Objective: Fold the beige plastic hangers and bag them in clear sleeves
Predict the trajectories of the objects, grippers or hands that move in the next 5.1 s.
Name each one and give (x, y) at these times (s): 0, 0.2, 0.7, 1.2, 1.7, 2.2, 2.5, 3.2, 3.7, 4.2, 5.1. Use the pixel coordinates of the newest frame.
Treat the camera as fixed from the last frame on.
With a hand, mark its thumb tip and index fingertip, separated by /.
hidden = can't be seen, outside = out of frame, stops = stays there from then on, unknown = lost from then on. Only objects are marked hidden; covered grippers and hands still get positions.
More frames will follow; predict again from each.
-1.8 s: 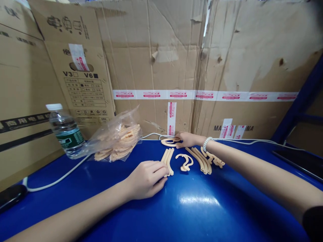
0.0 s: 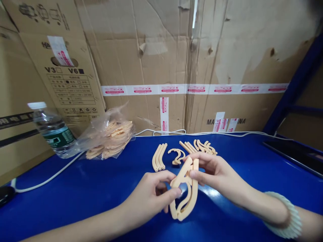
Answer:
beige folding hanger body: (185, 190) (180, 177) (167, 176) (167, 183) (159, 221) (158, 233) (159, 232) (156, 201) (162, 198) (161, 197) (167, 186)
beige hanger end piece: hidden hidden hidden (206, 160) (207, 179) (216, 204) (219, 210) (216, 131) (218, 148) stops
left hand: (181, 189)/(181, 188) (176, 179)/(175, 186) (162, 163)/(163, 171) (172, 177)/(168, 186) (182, 196)/(179, 204) (180, 197)/(172, 217) (180, 196)/(170, 216) (174, 172)/(175, 179) (173, 171)/(173, 172) (172, 170)/(174, 172) (180, 185)/(180, 178)
right hand: (187, 173)/(185, 163) (190, 177)/(189, 174) (192, 168)/(197, 174) (191, 174)/(195, 170) (187, 190)/(187, 192) (196, 201)/(183, 205) (201, 205)/(183, 205) (209, 141)/(209, 137) (217, 145)/(212, 146) (207, 156)/(198, 149) (184, 215)/(171, 214)

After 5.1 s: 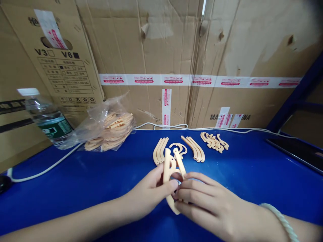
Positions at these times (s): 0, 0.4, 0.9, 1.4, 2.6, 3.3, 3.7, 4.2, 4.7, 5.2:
beige folding hanger body: (171, 182) (167, 179) (161, 180) (161, 176) (161, 176) (161, 177) (161, 186) (163, 181) (163, 169) (168, 169)
beige curved hanger arm: (180, 165) (194, 160) (213, 170) (200, 148) (204, 149) (196, 140) (199, 142) stops
beige hanger hook: hidden (181, 173) (177, 174) (176, 170) (177, 170) (176, 169) (175, 189) (177, 178) (186, 171) (188, 184)
left hand: (183, 181)/(183, 173) (179, 169)/(179, 175) (172, 161)/(168, 181) (169, 158)/(168, 175) (171, 158)/(168, 175) (172, 158)/(168, 174) (181, 180)/(176, 172) (173, 185)/(174, 166) (175, 168)/(172, 160) (174, 170)/(178, 168)
right hand: (188, 211)/(173, 209) (194, 194)/(187, 197) (199, 196)/(194, 201) (208, 150)/(202, 155) (212, 157)/(198, 156) (195, 171)/(189, 149) (192, 205)/(172, 186) (189, 201)/(173, 192) (193, 190)/(180, 190) (199, 185)/(184, 165)

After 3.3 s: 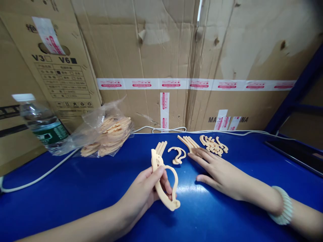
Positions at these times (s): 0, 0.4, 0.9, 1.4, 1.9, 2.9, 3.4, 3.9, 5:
beige folding hanger body: (159, 184) (159, 194) (162, 189) (162, 176) (167, 176) (175, 186) (179, 196) (172, 180) (167, 191)
beige hanger hook: (175, 176) (174, 198) (176, 185) (185, 177) (187, 192) (164, 211) (162, 215) (161, 220) (177, 174)
beige hanger end piece: hidden hidden hidden hidden (176, 165) (208, 207) (204, 211) (198, 171) hidden
left hand: (170, 164)/(167, 181) (179, 188)/(174, 178) (172, 192)/(173, 172) (173, 175)/(170, 166) (173, 177)/(177, 174) (172, 189)/(180, 180) (177, 200)/(170, 203) (170, 180)/(168, 197) (170, 168)/(165, 167)
right hand: (194, 177)/(188, 154) (191, 215)/(170, 194) (189, 210)/(172, 201) (193, 198)/(179, 199) (198, 192)/(183, 171) (190, 189)/(186, 201) (184, 196)/(190, 217) (198, 175)/(197, 189) (191, 208)/(178, 198)

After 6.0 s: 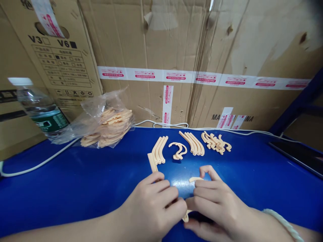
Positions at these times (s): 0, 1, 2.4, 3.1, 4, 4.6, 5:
beige folding hanger body: (155, 171) (153, 150) (150, 143) stops
beige hanger hook: (198, 180) (181, 147) (183, 145) (187, 145) (183, 143) stops
left hand: (183, 206)/(174, 216) (146, 165)/(160, 161) (163, 181)/(177, 162) (169, 192)/(182, 167) (171, 177)/(178, 157) (164, 172)/(173, 160) (164, 172)/(173, 161)
right hand: (187, 218)/(191, 220) (190, 154)/(182, 151) (194, 164)/(183, 152) (194, 164)/(183, 155) (198, 159)/(188, 149) (215, 153)/(207, 142) (217, 151)/(208, 141)

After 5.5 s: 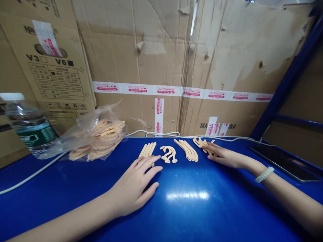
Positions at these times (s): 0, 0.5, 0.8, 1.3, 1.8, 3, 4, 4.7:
beige folding hanger body: (142, 152) (142, 152) (141, 152) (143, 148) (145, 146) (143, 148) (139, 143) (163, 163)
beige hanger hook: (174, 152) (174, 152) (174, 152) (174, 152) (174, 152) (169, 143) (175, 139) (186, 151)
left hand: (154, 181)/(163, 171) (158, 190)/(159, 162) (156, 191)/(157, 162) (157, 177)/(155, 157) (144, 166)/(151, 151) (142, 166)/(147, 153) (140, 158)/(145, 159) (167, 180)/(162, 158)
right hand: (206, 156)/(200, 148) (192, 165)/(185, 148) (188, 176)/(184, 153) (186, 170)/(182, 149) (182, 164)/(174, 156) (173, 153)/(167, 151) (172, 152)/(176, 150) (174, 164)/(175, 165)

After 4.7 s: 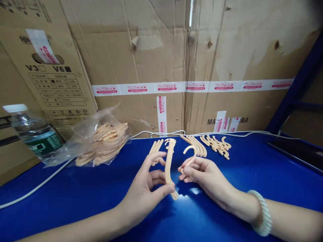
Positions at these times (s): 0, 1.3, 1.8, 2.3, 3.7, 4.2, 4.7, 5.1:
beige folding hanger body: (169, 168) (153, 186) (157, 172) (155, 168) (154, 167) (153, 167) (152, 167) (155, 169)
beige curved hanger arm: (202, 146) (202, 146) (202, 146) (195, 141) (186, 144) (187, 147) (193, 165) (191, 165)
beige hanger hook: (194, 152) (186, 162) (183, 167) (180, 162) (180, 161) (179, 163) (169, 167) (166, 171)
left hand: (175, 187)/(168, 162) (173, 190)/(163, 196) (177, 189)/(168, 172) (175, 185)/(163, 169) (175, 184)/(162, 169) (175, 183)/(162, 169) (174, 184)/(160, 171) (175, 194)/(163, 175)
right hand: (181, 169)/(182, 169) (175, 180)/(181, 181) (171, 188)/(179, 189) (195, 150)/(190, 148) (197, 142)/(192, 144) (186, 169)/(187, 155) (178, 187)/(180, 176) (177, 189)/(179, 174)

